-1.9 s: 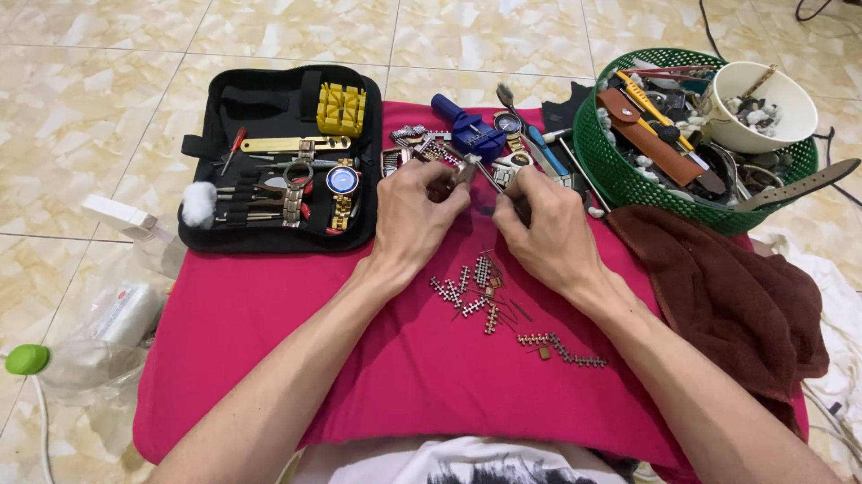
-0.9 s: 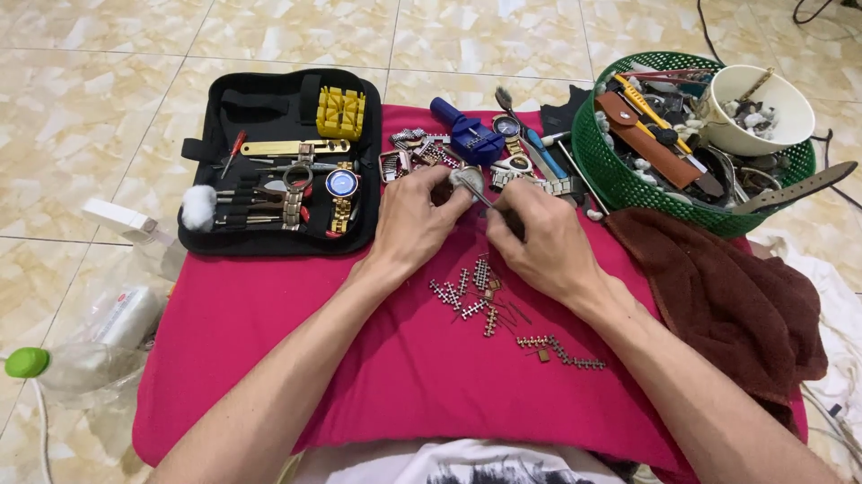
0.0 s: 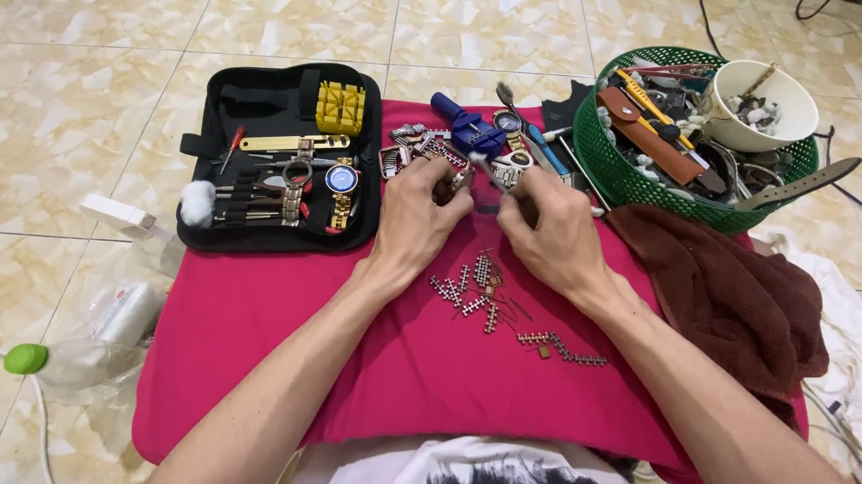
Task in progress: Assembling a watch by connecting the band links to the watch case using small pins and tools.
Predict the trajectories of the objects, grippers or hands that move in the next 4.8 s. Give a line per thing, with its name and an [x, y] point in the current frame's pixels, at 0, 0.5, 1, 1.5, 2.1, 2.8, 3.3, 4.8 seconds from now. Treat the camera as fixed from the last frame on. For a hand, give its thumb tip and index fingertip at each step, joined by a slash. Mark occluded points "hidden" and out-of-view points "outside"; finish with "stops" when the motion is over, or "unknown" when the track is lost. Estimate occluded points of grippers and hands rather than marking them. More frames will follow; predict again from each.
small dark strip: [486, 208] [486, 208] [486, 208] [495, 202] [505, 193] [499, 189] stops
left hand: [466, 193]/[455, 193] [469, 188]/[461, 191] [469, 193]/[463, 191] [471, 194]/[464, 177] [474, 175]/[477, 173] [474, 183]/[475, 162] [481, 197]/[482, 174] [478, 189]/[480, 166]
right hand: [506, 198]/[514, 199] [507, 199]/[513, 201] [508, 193]/[515, 181] [504, 191]/[496, 184] [504, 182]/[505, 172] [498, 178]/[500, 168] stops

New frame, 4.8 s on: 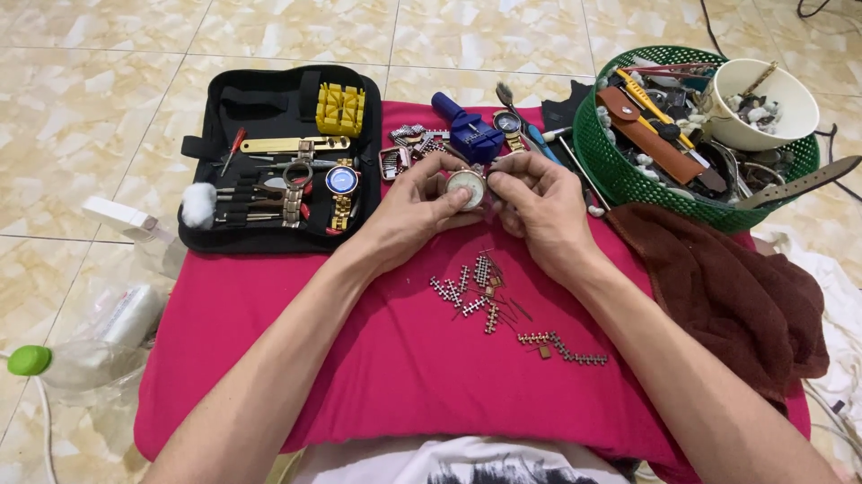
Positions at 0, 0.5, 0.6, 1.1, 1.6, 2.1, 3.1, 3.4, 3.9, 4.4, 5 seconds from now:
left hand: [477, 190]/[479, 167] [475, 192]/[475, 168] [477, 191]/[477, 168] [470, 198]/[474, 172] [472, 207]/[476, 186] [471, 207]/[474, 186] [468, 204]/[470, 182] [466, 205]/[472, 184] [471, 204]/[477, 187] [472, 207]/[474, 194] [470, 207]/[472, 192]
right hand: [492, 179]/[494, 169] [492, 178]/[494, 170] [497, 176]/[499, 167] [495, 181]/[497, 173] [497, 194]/[497, 185] [493, 191]/[491, 183] [498, 193]/[494, 184] [491, 197]/[487, 182] stops

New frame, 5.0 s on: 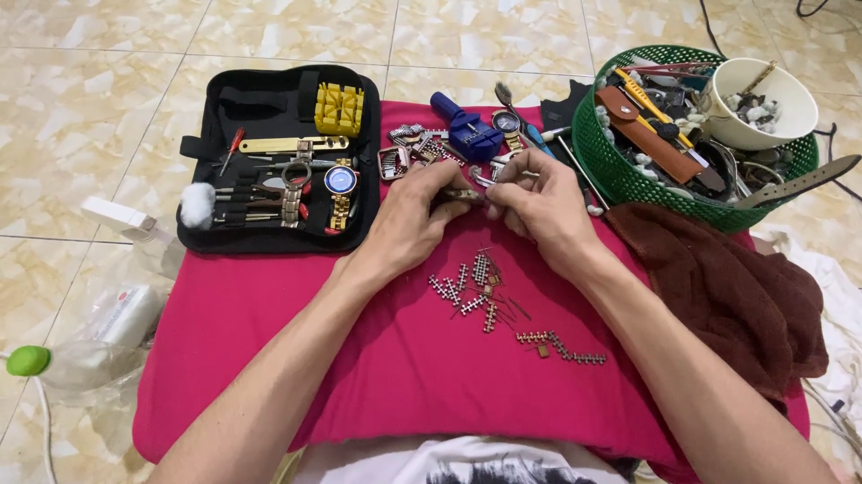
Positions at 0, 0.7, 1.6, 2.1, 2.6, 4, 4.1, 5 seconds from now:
right hand: [488, 192]/[496, 180] [498, 183]/[504, 172] [487, 188]/[479, 178] [489, 186]/[479, 175] [489, 182]/[480, 170] stops

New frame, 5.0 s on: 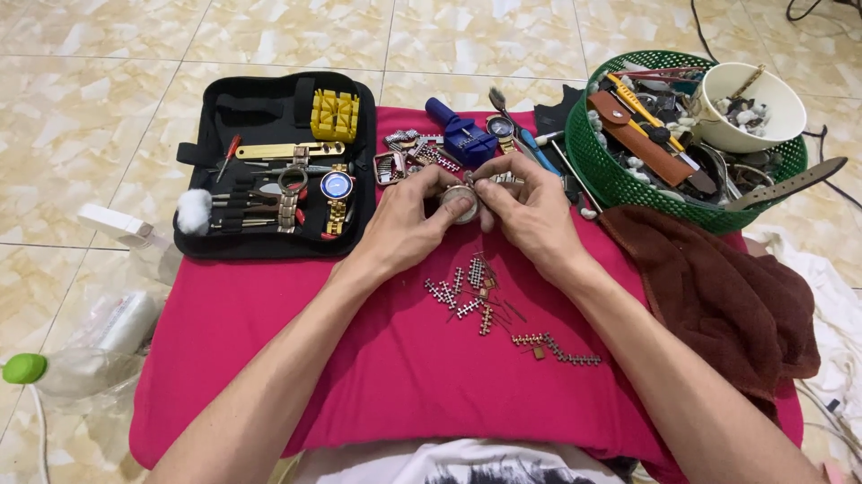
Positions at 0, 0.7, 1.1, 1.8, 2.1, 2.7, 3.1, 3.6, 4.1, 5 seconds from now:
right hand: [482, 183]/[470, 172] [481, 186]/[471, 176] [482, 183]/[475, 173] [485, 179]/[475, 169] [482, 181]/[472, 171] [486, 177]/[474, 167] [483, 178]/[471, 170] [490, 174]/[480, 166] [484, 179]/[472, 170] [499, 172]/[486, 161]

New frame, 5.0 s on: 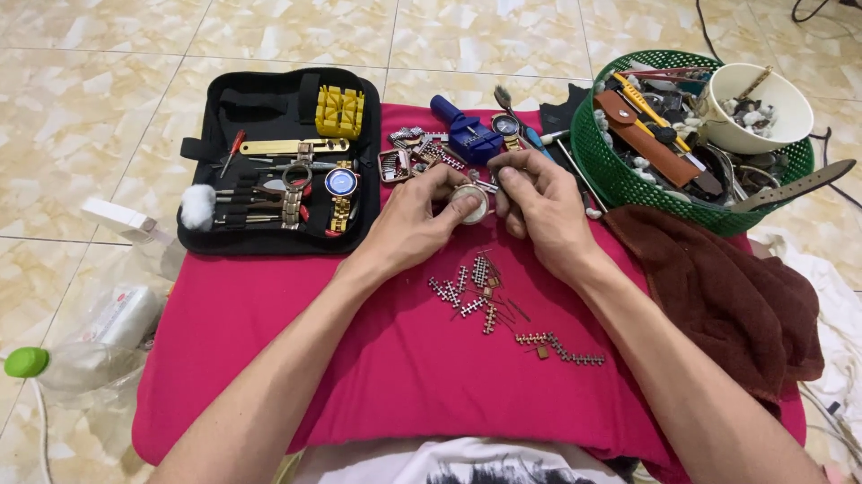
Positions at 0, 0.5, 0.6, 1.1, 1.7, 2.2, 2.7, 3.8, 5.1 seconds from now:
right hand: [505, 171]/[491, 159] [491, 179]/[485, 169] [501, 174]/[493, 163] [496, 176]/[487, 166] [492, 177]/[484, 167] [492, 178]/[482, 167] [496, 175]/[488, 167] [496, 187]/[489, 180] [493, 195]/[500, 183]

